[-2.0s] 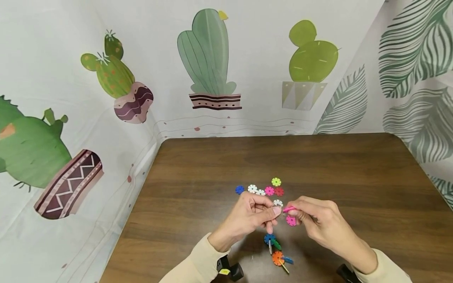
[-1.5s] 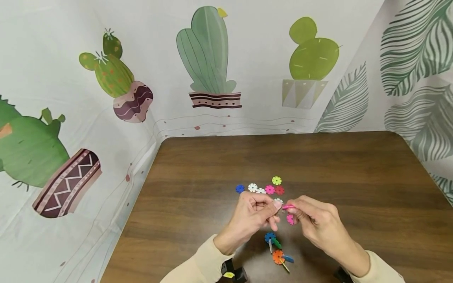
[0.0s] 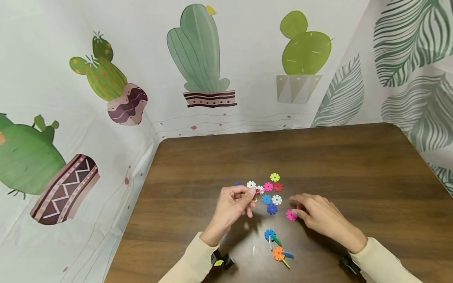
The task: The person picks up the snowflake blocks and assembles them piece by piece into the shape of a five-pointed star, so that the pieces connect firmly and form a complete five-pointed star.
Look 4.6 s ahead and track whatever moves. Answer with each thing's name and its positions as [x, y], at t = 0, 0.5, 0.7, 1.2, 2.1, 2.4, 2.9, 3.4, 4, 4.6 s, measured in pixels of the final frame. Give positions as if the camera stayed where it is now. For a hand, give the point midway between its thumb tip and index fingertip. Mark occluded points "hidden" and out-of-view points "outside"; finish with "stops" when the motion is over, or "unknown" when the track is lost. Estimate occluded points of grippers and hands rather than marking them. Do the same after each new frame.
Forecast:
brown snowflake block: [256, 193] hidden hidden hidden [269, 199] [270, 200] [273, 203] [273, 204] [258, 191] [280, 229]
pink snowflake block: [261, 192] [261, 197] [261, 197] [264, 197] [273, 192] [274, 193] [279, 195] [278, 195] [264, 185] [288, 223]
pink snowflake block: [291, 215] [290, 213] [292, 214] [288, 205] [279, 200] [280, 199] [282, 203] [279, 203] [267, 192] [288, 229]
left hand: [258, 195] [260, 201] [260, 202] [262, 203] [269, 202] [270, 203] [273, 207] [273, 208] [261, 196] [280, 227]
right hand: [292, 207] [292, 214] [295, 215] [289, 208] [279, 204] [280, 204] [282, 206] [281, 207] [279, 193] [278, 196]

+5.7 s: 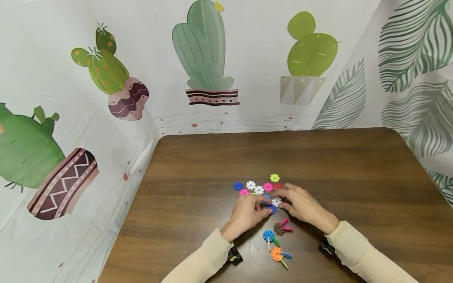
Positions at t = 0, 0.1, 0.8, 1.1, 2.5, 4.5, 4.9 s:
dark blue snowflake block: [273, 209] [272, 209] [272, 211] [266, 193] [273, 202] [267, 201] [251, 193]
white snowflake block: [277, 202] [277, 202] [282, 201] [284, 187] [284, 200] [284, 197] [311, 176]
left hand: [274, 208] [275, 209] [274, 213] [269, 196] [271, 203] [261, 201] [249, 196]
right hand: [277, 201] [278, 202] [282, 200] [284, 189] [284, 206] [294, 196] [317, 179]

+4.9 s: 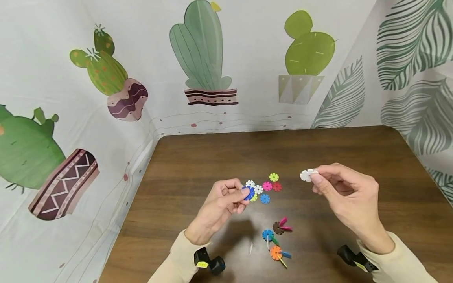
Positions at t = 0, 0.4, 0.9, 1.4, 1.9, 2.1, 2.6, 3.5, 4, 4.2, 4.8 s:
dark blue snowflake block: [248, 193] [256, 192] [265, 193] [269, 194] [271, 196] [270, 197] [264, 192] [255, 191] stops
white snowflake block: [308, 175] [300, 178] [287, 186] [281, 192] [281, 193] [279, 195] [274, 189] [264, 188] stops
light blue snowflake block: [265, 199] [265, 199] [265, 199] [265, 199] [265, 199] [265, 199] [265, 199] [265, 199] [262, 198] [263, 199] [267, 185]
left hand: [247, 195] [255, 194] [264, 196] [268, 197] [270, 198] [269, 200] [264, 195] [253, 193] stops
right hand: [314, 178] [306, 180] [293, 190] [287, 196] [286, 200] [285, 203] [283, 188] [269, 201] [267, 200] [267, 200] [273, 188]

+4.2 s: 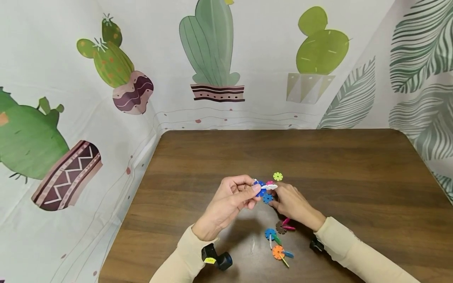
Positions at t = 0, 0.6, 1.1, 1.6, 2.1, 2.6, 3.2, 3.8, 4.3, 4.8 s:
dark blue snowflake block: [260, 189] [260, 190] [264, 193] [267, 197] [269, 202] [270, 201] [270, 202] [264, 201] [270, 202] [270, 202]
white snowflake block: [269, 187] [270, 189] [275, 193] [278, 199] [281, 207] [282, 207] [282, 207] [274, 206] [282, 208] [282, 208]
light blue snowflake block: [268, 198] [273, 184] [284, 174] [283, 189] [279, 199] [281, 198] [281, 198] [292, 186] [282, 195] [282, 197]
left hand: [260, 190] [262, 191] [266, 195] [269, 197] [270, 201] [271, 201] [271, 202] [265, 201] [271, 202] [271, 202]
right hand: [270, 199] [278, 187] [289, 179] [286, 191] [284, 202] [287, 202] [286, 201] [296, 191] [288, 199] [283, 205]

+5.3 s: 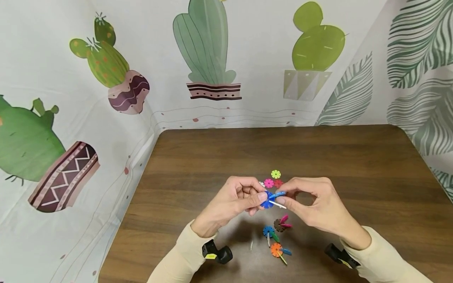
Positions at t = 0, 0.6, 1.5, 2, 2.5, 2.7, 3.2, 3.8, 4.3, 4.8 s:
dark blue snowflake block: [267, 200] [266, 199] [267, 206] [268, 214] [262, 211] stops
white snowflake block: [278, 204] [277, 205] [274, 211] [274, 217] [266, 217] stops
light blue snowflake block: [278, 194] [276, 195] [273, 203] [275, 213] [270, 211] stops
red snowflake block: [278, 183] [278, 183] [278, 183] [278, 183] [278, 183] [278, 183] [278, 183] [281, 186] [288, 191] [290, 193]
left hand: [268, 199] [267, 200] [268, 207] [269, 214] [260, 207] [257, 199] [256, 196] [254, 194] [256, 192] [256, 196]
right hand: [279, 201] [284, 194] [290, 192] [291, 188] [291, 180] [287, 181] [279, 185] [283, 187] [290, 192] [290, 194]

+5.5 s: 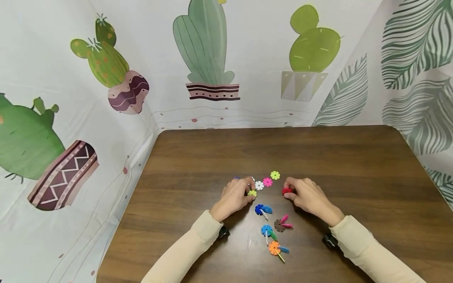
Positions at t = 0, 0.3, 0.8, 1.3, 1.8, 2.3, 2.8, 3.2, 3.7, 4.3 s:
yellow-green snowflake block: [253, 193] [252, 189] [251, 179] [257, 187] [264, 196] [268, 193] [272, 192] [273, 194] [269, 188] [248, 181]
red snowflake block: [287, 191] [288, 186] [291, 173] [292, 182] [282, 196] [284, 194] [287, 193] [284, 196] [281, 191] [256, 182]
left hand: [255, 195] [256, 190] [253, 178] [257, 188] [262, 196] [264, 194] [268, 195] [270, 197] [266, 191] [247, 183]
right hand: [287, 194] [286, 189] [289, 177] [289, 188] [281, 202] [282, 200] [284, 198] [283, 202] [282, 192] [281, 166]

